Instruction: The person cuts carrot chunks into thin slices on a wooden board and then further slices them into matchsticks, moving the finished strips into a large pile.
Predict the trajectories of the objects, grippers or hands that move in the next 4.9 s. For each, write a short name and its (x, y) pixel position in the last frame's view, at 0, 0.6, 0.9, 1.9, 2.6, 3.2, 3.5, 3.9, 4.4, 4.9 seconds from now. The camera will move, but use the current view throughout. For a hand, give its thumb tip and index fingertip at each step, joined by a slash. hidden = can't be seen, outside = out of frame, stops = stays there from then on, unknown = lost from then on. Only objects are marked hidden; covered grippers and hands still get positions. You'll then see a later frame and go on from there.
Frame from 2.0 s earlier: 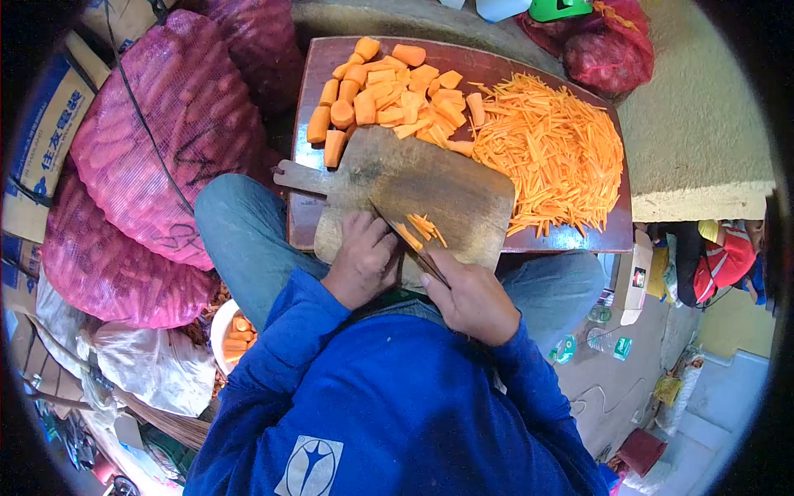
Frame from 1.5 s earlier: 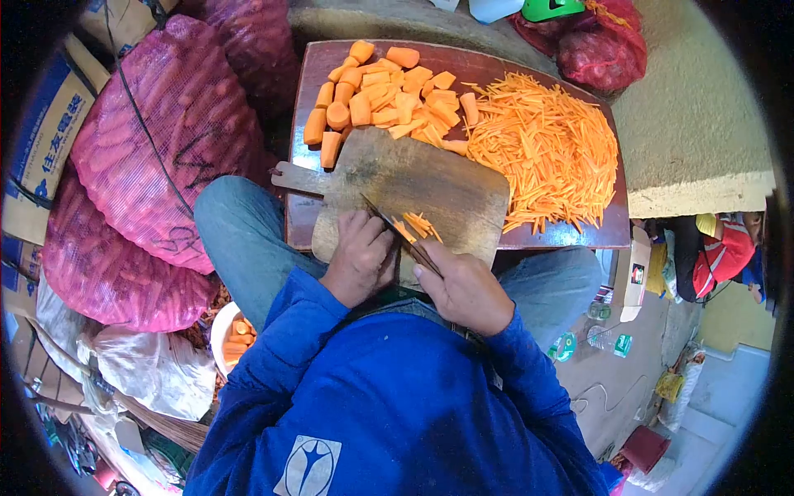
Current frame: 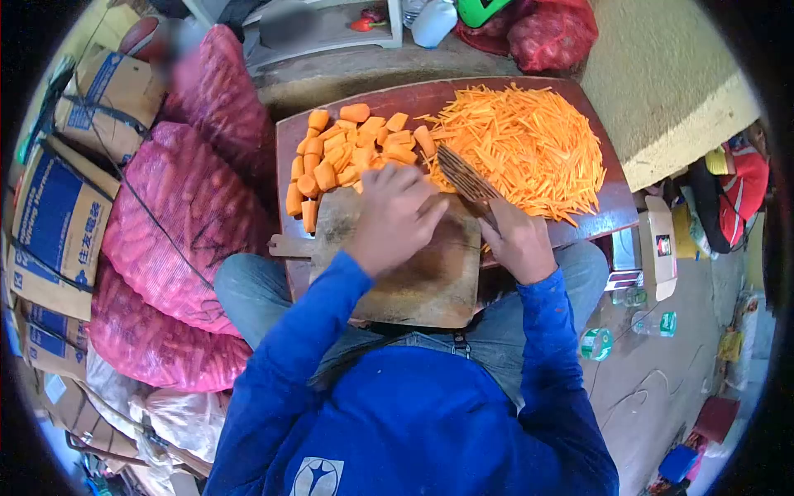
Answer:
cleaver with wooden handle: (466, 181) (492, 179) (482, 182) (407, 259) (388, 267) (379, 261) (376, 261) (371, 262) (379, 251) (496, 190)
left hand: (441, 207)/(434, 198) (423, 170)/(421, 162) (415, 177)/(417, 176) (371, 260)/(372, 248) (369, 274)/(373, 253) (369, 270)/(369, 253) (368, 271)/(369, 256) (366, 269)/(366, 254) (359, 259)/(355, 254) (365, 258)/(364, 255)
right hand: (480, 223)/(492, 209) (499, 216)/(506, 202) (493, 219)/(499, 202) (430, 292)/(429, 272) (411, 301)/(407, 276) (399, 295)/(403, 274) (396, 294)/(401, 274) (393, 296)/(392, 269) (405, 283)/(409, 268) (505, 214)/(505, 204)

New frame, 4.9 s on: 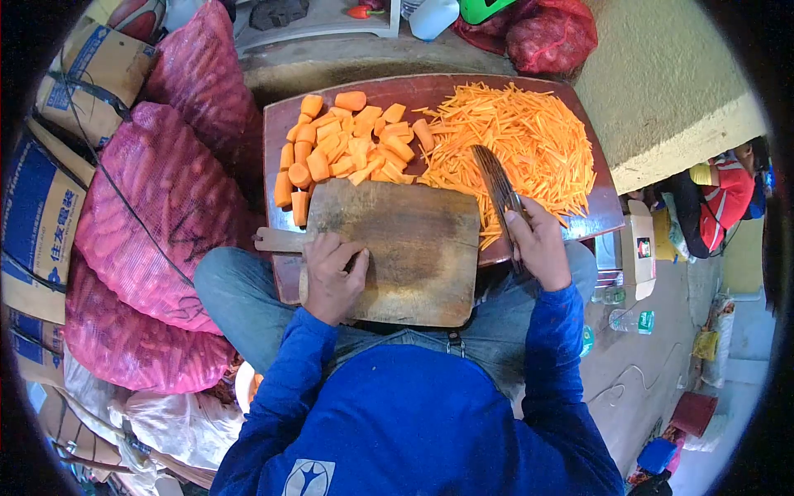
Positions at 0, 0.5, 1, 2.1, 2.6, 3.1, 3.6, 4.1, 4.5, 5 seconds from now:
cleaver with wooden handle: (499, 190) (494, 194) (492, 195) (411, 260) (402, 261) (400, 261) (385, 245) (375, 251) (384, 262) (382, 258)
left hand: (362, 254)/(362, 252) (407, 151)/(409, 135) (397, 132)/(395, 123) (376, 272)/(380, 249) (378, 275)/(382, 252) (378, 276)/(382, 252) (378, 274)/(380, 252) (370, 274)/(371, 253) (377, 280)/(380, 264) (379, 280)/(381, 266)
right hand: (507, 214)/(506, 204) (522, 203)/(503, 199) (516, 206)/(498, 210) (431, 298)/(426, 272) (426, 303)/(426, 274) (425, 301)/(426, 278) (409, 282)/(409, 263) (397, 286)/(401, 266) (407, 299)/(410, 277) (401, 297)/(404, 274)

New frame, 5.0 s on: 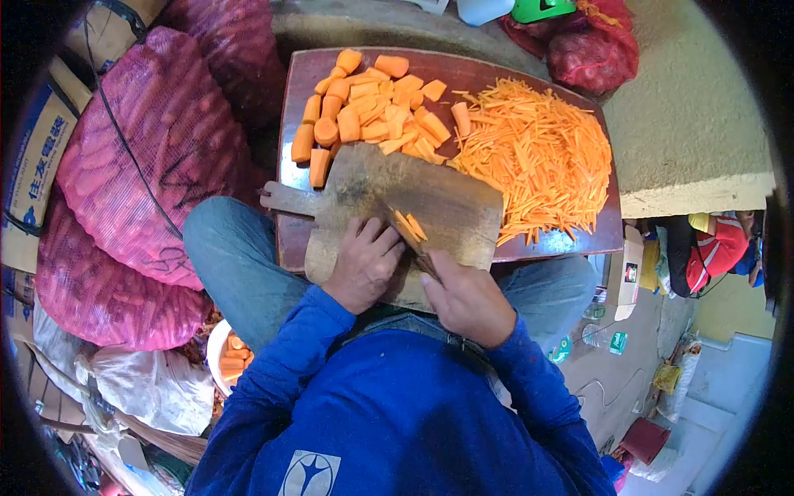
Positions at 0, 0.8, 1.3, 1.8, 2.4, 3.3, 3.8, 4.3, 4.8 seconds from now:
cleaver with wooden handle: (408, 238) (410, 232) (417, 236) (410, 237) (407, 241) (431, 224) (487, 203) (513, 177) (511, 192)
left hand: (396, 260)/(401, 245) (390, 261)/(396, 238) (391, 254)/(398, 234) (389, 257)/(396, 234) (390, 256)/(395, 238) (387, 240)/(391, 229) (386, 230)/(386, 224) (443, 200)/(446, 187) (499, 142)/(500, 115)
right hand: (422, 282)/(428, 259) (432, 280)/(430, 256) (436, 279)/(440, 261) (430, 282)/(436, 266) (427, 284)/(432, 269) (442, 274)/(443, 260) (499, 235)/(502, 232) (516, 221)/(529, 209) (509, 231)/(525, 224)

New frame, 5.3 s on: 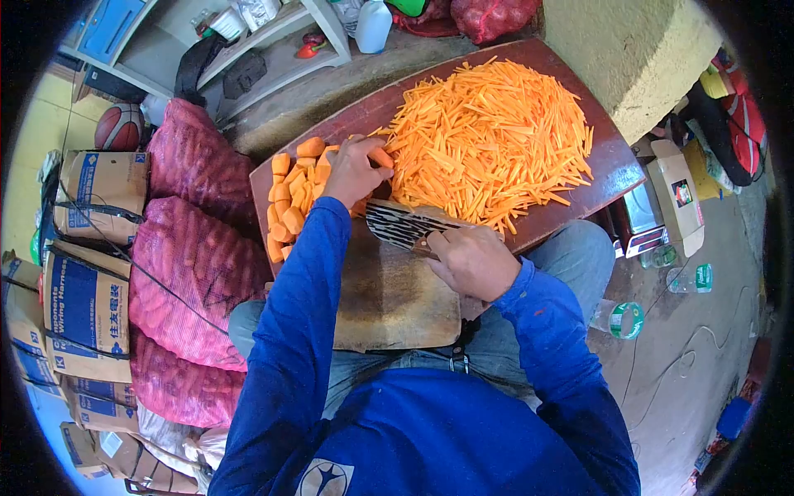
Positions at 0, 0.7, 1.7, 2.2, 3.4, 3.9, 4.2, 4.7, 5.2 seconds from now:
cleaver with wooden handle: (407, 228) (407, 238) (409, 238) (407, 236) (405, 235) (404, 233) (409, 234) (382, 284) (373, 302)
pale tapered carrot chunk: (381, 157) (366, 191) (368, 186) (369, 184) (367, 180) (366, 198) stops
orange carrot chunk: hidden hidden hidden hidden hidden (328, 195) (375, 289) (376, 290) (356, 287)
left hand: (389, 172)/(383, 142) (380, 199)/(373, 177) (408, 218)/(403, 172) (389, 195)/(374, 164) (368, 190)/(364, 172) (341, 207)/(323, 180) (362, 287)/(360, 271) (385, 311)/(371, 281) (359, 302)/(348, 283)
right hand: (432, 263)/(441, 249) (428, 277)/(434, 261) (427, 277)/(429, 258) (427, 278)/(431, 258) (428, 277)/(431, 259) (433, 269)/(435, 255) (431, 265)/(441, 252) (414, 314)/(409, 292) (397, 346)/(395, 308)

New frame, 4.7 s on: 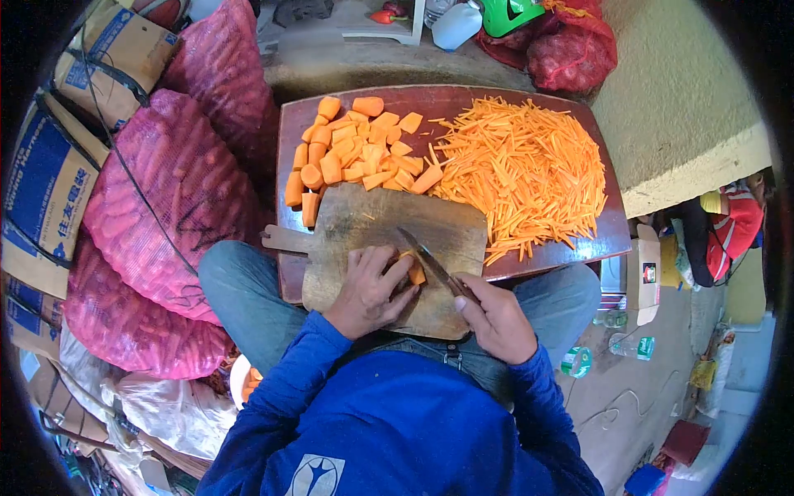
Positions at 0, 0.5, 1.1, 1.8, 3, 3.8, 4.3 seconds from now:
cleaver with wooden handle: (432, 264) (416, 280) (407, 265) (405, 271) (397, 262) stops
orange carrot chunk: (412, 269) (394, 259) stops
left hand: (409, 292)/(412, 258) (385, 276)/(387, 253) (379, 276)/(386, 252) stops
right hand: (459, 301)/(455, 279) (433, 329)/(438, 291) (432, 314)/(429, 278) (426, 323)/(427, 284) (418, 311)/(419, 275) (421, 309)/(418, 276) (411, 300)/(413, 275)

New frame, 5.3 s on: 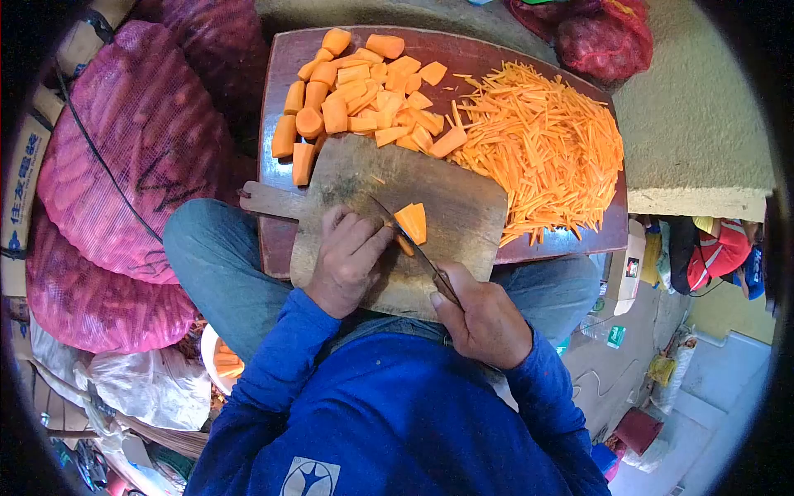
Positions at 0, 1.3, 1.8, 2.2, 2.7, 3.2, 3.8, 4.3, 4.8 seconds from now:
cleaver with wooden handle: (412, 246) (403, 235) (465, 256) (458, 263) (460, 262) (463, 261) (482, 253) (463, 267) (462, 271)
orange carrot chunk: (408, 229) (412, 225) (417, 229) (412, 224) (389, 223) (420, 226) (437, 219) (416, 231) (405, 235)
left hand: (376, 251)/(390, 229) (378, 249)/(390, 231) (396, 245)/(415, 210) (388, 241)/(400, 223) (368, 236)/(375, 214) (411, 245)/(421, 206) (430, 229)/(436, 211) (390, 246)/(398, 218) (387, 249)/(389, 222)
right hand: (433, 300)/(436, 268) (426, 280)/(430, 257) (482, 282)/(477, 290) (475, 281)/(468, 288) (477, 281)/(469, 288) (474, 287)/(467, 287) (491, 283)/(485, 284) (475, 317)/(479, 288) (473, 319)/(475, 293)

